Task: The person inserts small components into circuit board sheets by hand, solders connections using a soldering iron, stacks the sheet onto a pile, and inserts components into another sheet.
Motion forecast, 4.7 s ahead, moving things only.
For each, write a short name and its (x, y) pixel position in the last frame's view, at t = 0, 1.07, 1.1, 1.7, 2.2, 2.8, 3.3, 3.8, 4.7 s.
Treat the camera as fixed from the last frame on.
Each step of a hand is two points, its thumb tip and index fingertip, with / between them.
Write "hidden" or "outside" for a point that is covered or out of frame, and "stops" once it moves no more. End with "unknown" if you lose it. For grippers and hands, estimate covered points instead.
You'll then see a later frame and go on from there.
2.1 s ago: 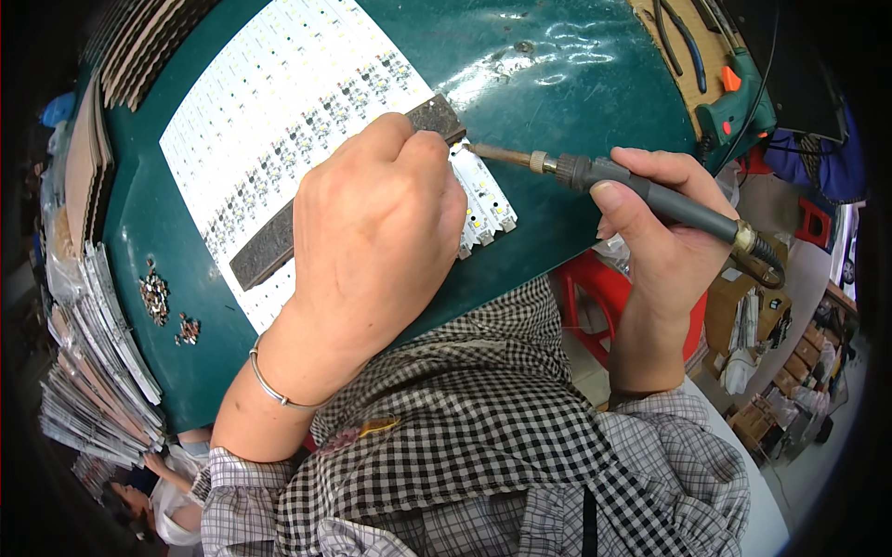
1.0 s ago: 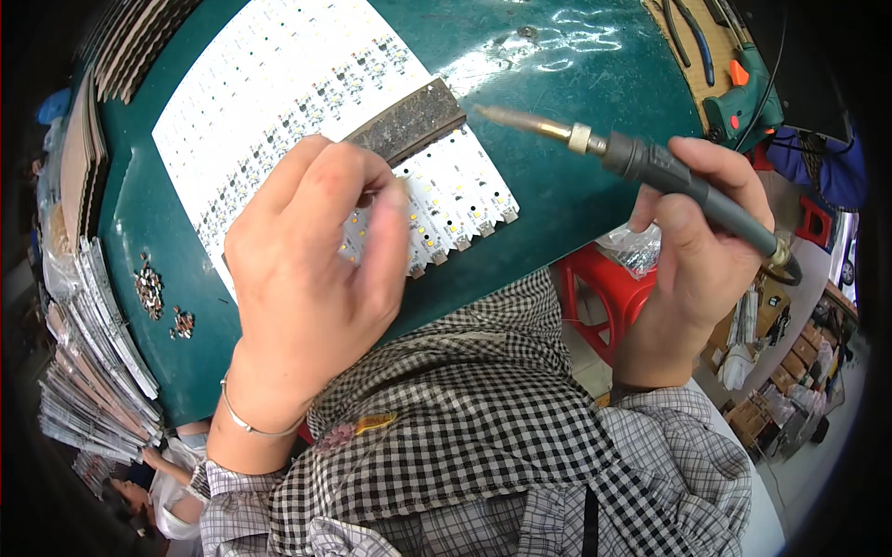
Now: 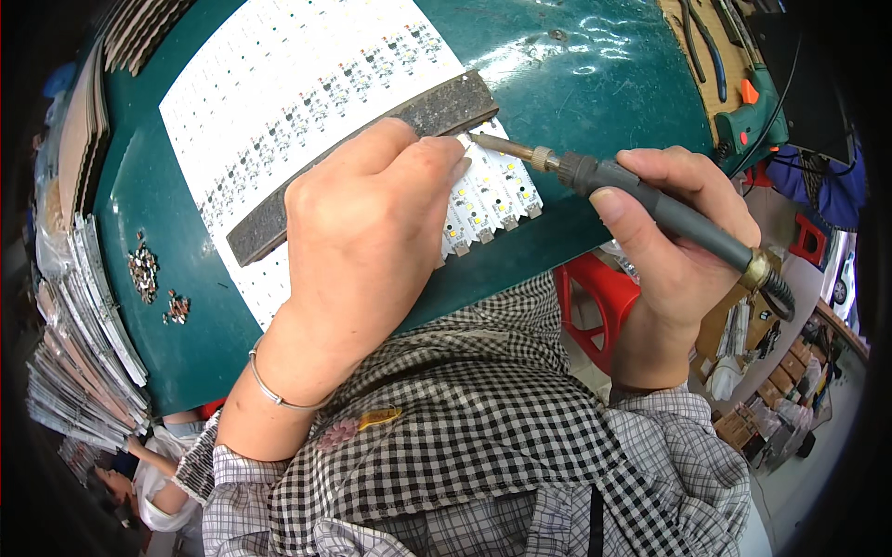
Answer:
grey soldering iron: (634, 188) (624, 189) (620, 189) (610, 210) (617, 200) (730, 116) (724, 39) (600, 226) (604, 217)
thin solder wire: (464, 146) (428, 169) (428, 169) (442, 161) (436, 166) (404, 200) (377, 229) (404, 190) (373, 203)
left hand: (438, 167)/(446, 156) (401, 191)/(406, 181) (401, 189)/(407, 179) (405, 186)/(412, 172) (407, 186)/(409, 177) (354, 216)/(351, 215) (336, 246)/(332, 251) (383, 216)/(379, 204) (358, 217)/(347, 215)
right hand: (599, 196)/(630, 151) (606, 204)/(634, 160) (598, 207)/(626, 161) (579, 216)/(610, 168) (584, 203)/(615, 166) (755, 120)/(747, 86) (693, 22)/(722, 6) (569, 223)/(593, 192) (596, 230)/(616, 187)

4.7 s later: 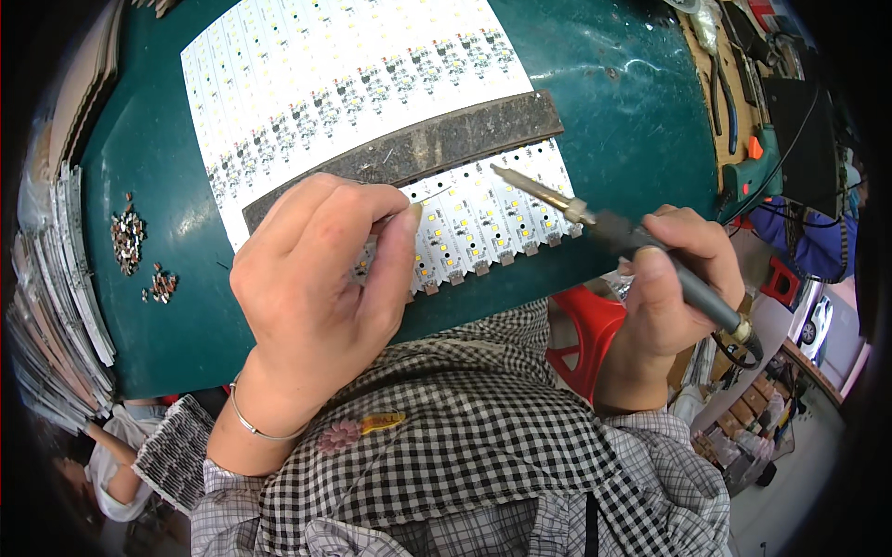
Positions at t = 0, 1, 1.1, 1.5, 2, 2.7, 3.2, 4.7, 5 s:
grey soldering iron: (638, 245) (624, 249) (606, 256) (576, 261) (592, 261) (608, 248) (661, 226) (633, 214) (635, 212)
thin solder wire: (425, 199) (408, 208) (412, 217) (409, 201) (410, 214) (437, 191) (405, 211) (431, 190) (431, 191)
left hand: (404, 212)/(397, 208) (380, 224)/(379, 219) (382, 241)/(380, 235) (381, 220)/(384, 218) (392, 225)/(385, 223) (407, 208)/(409, 205) (384, 228)/(369, 232) (403, 207)/(404, 202) (403, 208)/(404, 203)
right hand: (631, 255)/(651, 220) (614, 258)/(639, 219) (593, 260)/(619, 227) (550, 265)/(581, 234) (571, 268)/(599, 233) (590, 247)/(612, 217) (669, 228)/(677, 204) (616, 214)/(617, 179) (622, 213)/(623, 175)

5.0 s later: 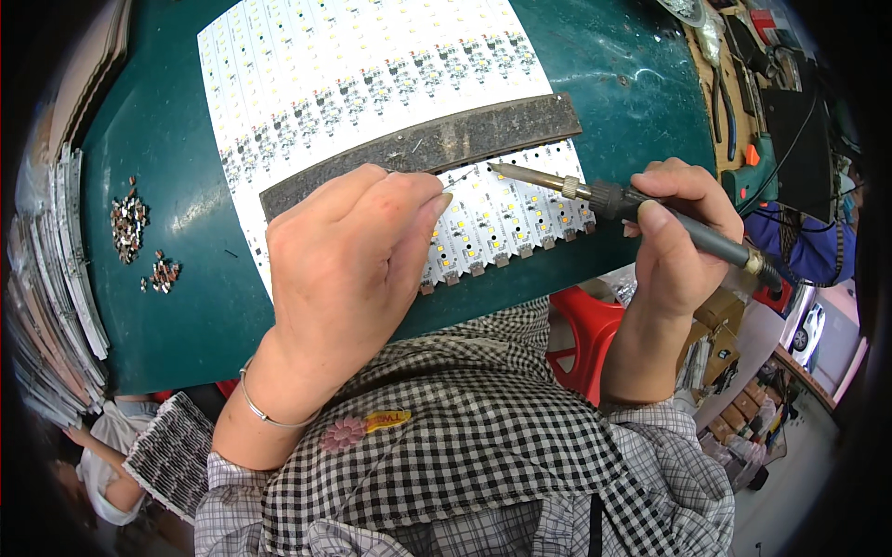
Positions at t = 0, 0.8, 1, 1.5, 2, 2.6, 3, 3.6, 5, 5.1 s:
grey soldering iron: (645, 210) (662, 205) (627, 252) (579, 258) (566, 278) (555, 273) (541, 287) (582, 268) (762, 107) (719, 78)
thin solder wire: (453, 184) (412, 203) (405, 220) (397, 209) (417, 202) (385, 217) (388, 207) (351, 231) hidden hidden
left hand: (424, 200)/(426, 194) (386, 220)/(379, 223) (375, 236)/(373, 230) (369, 230)/(369, 222) (387, 221)/(393, 212) (361, 234)/(357, 230) (364, 226)/(366, 221) (325, 246)/(318, 245) (282, 281)/(279, 279) (288, 279)/(284, 281)
right hand: (633, 211)/(635, 176) (671, 222)/(672, 177) (604, 273)/(642, 221) (544, 269)/(584, 233) (525, 287)/(572, 247) (518, 285)/(563, 245) (502, 297)/(545, 261) (560, 290)/(605, 243) (755, 70)/(772, 74) (693, 40)/(717, 38)

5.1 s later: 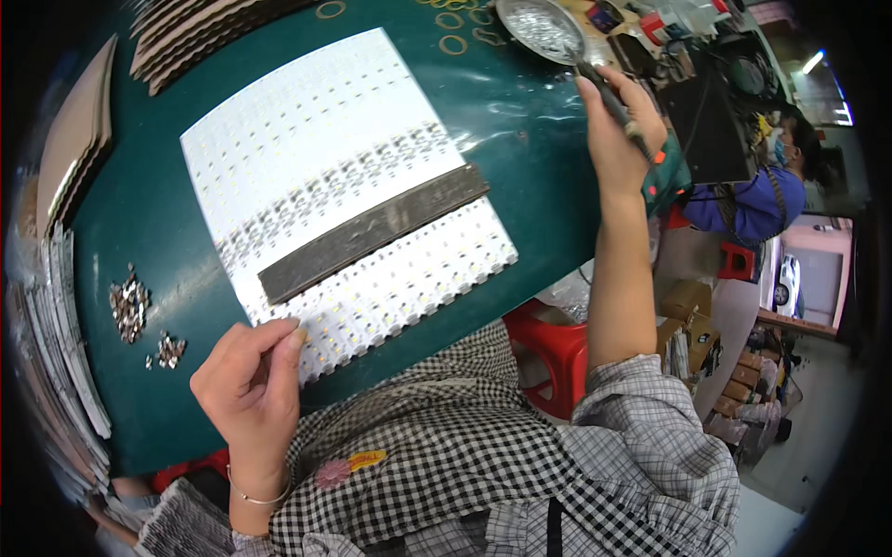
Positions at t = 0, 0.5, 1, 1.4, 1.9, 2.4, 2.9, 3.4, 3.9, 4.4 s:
grey soldering iron: (610, 100) (495, 297) (479, 308) (496, 294) (492, 290) (475, 301) (486, 302) (455, 314) (451, 321) (462, 312)
thin solder wire: hidden (341, 288) (344, 283) (318, 296) (330, 294) (345, 282) (321, 296) (331, 290) (334, 287) (305, 303)
left hand: (289, 332)/(286, 334) (323, 310)/(323, 303) (327, 301)/(327, 295) (299, 315)/(294, 312) (313, 316)/(308, 309) (325, 299)/(323, 293) (304, 316)/(302, 307) (314, 305)/(311, 299) (320, 303)/(316, 299) (291, 323)/(283, 320)
right hand: (583, 76)/(605, 66) (480, 307)/(490, 271) (454, 313)/(467, 282) (492, 306)/(510, 265) (471, 304)/(488, 273) (461, 308)/(474, 277) (477, 310)/(491, 275) (440, 328)/(451, 295) (434, 340)/(447, 303) (449, 329)/(464, 290)

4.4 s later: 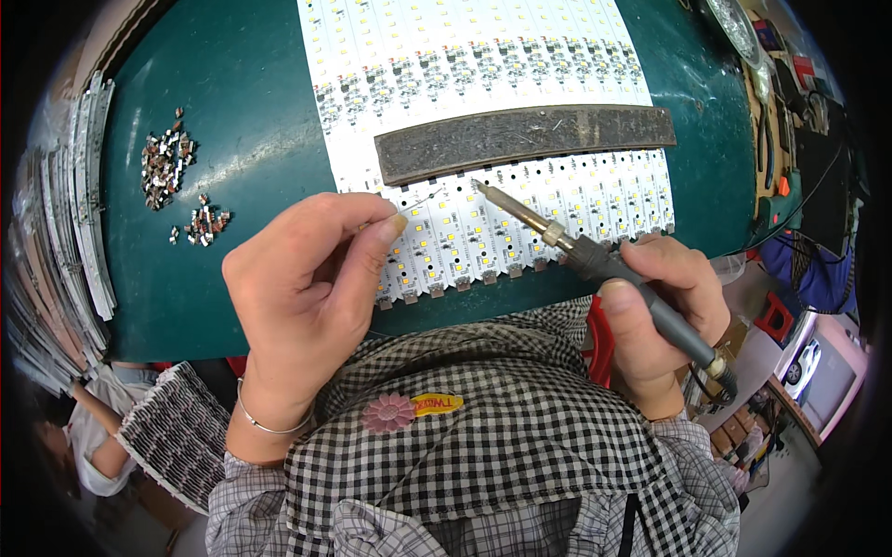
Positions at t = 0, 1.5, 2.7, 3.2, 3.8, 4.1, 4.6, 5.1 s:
grey soldering iron: (613, 276) (566, 281) (790, 154) (759, 218) (543, 296) (541, 297) (532, 307) (535, 297)
thin solder wire: (414, 205) (406, 211) (347, 227) (351, 231) (381, 220) (383, 218) (391, 213) (357, 223)
left hand: (386, 227)/(379, 221) (380, 230)/(378, 224) (326, 233)/(322, 226) (323, 245)/(320, 241) (350, 238)/(348, 227) (356, 235)/(354, 221) (370, 228)/(364, 223) (336, 237)/(324, 239)
right hand: (590, 289)/(624, 251) (537, 302)/(571, 262) (790, 159)/(792, 143) (754, 201)/(773, 191) (514, 312)/(550, 275) (510, 314)/(546, 280) (503, 324)/(538, 290) (509, 323)/(547, 275)

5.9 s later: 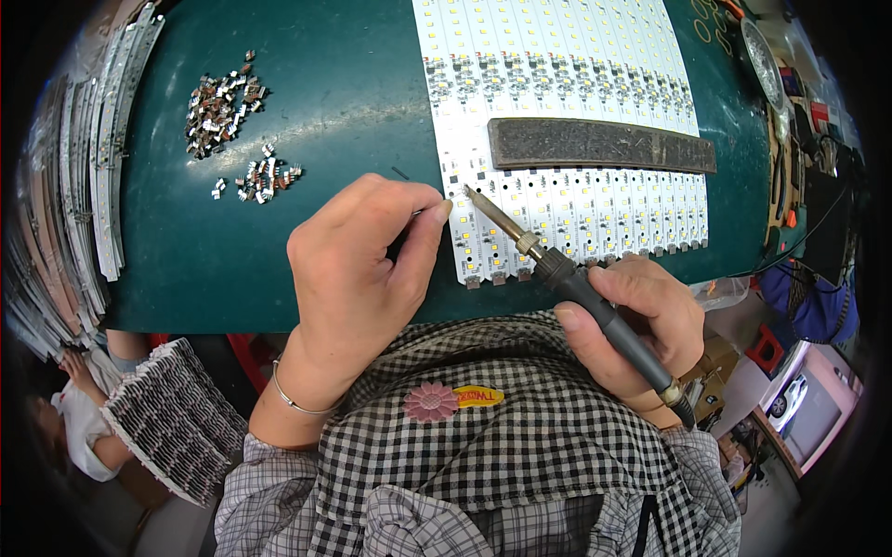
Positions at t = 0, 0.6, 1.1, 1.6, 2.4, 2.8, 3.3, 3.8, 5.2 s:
grey soldering iron: (583, 294) (614, 285) (806, 188) (757, 149) (755, 187) (747, 195) (785, 186) (774, 189) (770, 189)
thin solder wire: (454, 196) (417, 194) (375, 195) (388, 237) (406, 292) (413, 291) (423, 290) hidden hidden
white LED circuit board sheet with tan back: (564, 106) (564, 106) (564, 106) (564, 106) (566, 88) (575, 90) (627, 10) (576, 309) (566, 331)
dark flat metal bar: (606, 143) (606, 143) (606, 143) (606, 143) (722, 119) (735, 152) (752, 170) (773, 196) (773, 196)
left hand: (431, 206)/(431, 201) (403, 209)/(397, 206) (361, 203)/(359, 194) (385, 186)/(383, 163) (449, 162)/(425, 154) (453, 169)/(446, 131) (440, 164)/(439, 128) (366, 181)/(375, 170) (364, 177)/(354, 144)
right hand: (550, 316)/(591, 280) (587, 308)/(631, 268) (796, 161)/(813, 160) (729, 145)/(738, 124) (736, 164)/(753, 157) (733, 175)/(750, 165) (751, 147)/(778, 146) (718, 238)/(733, 211) (704, 244)/(719, 212)

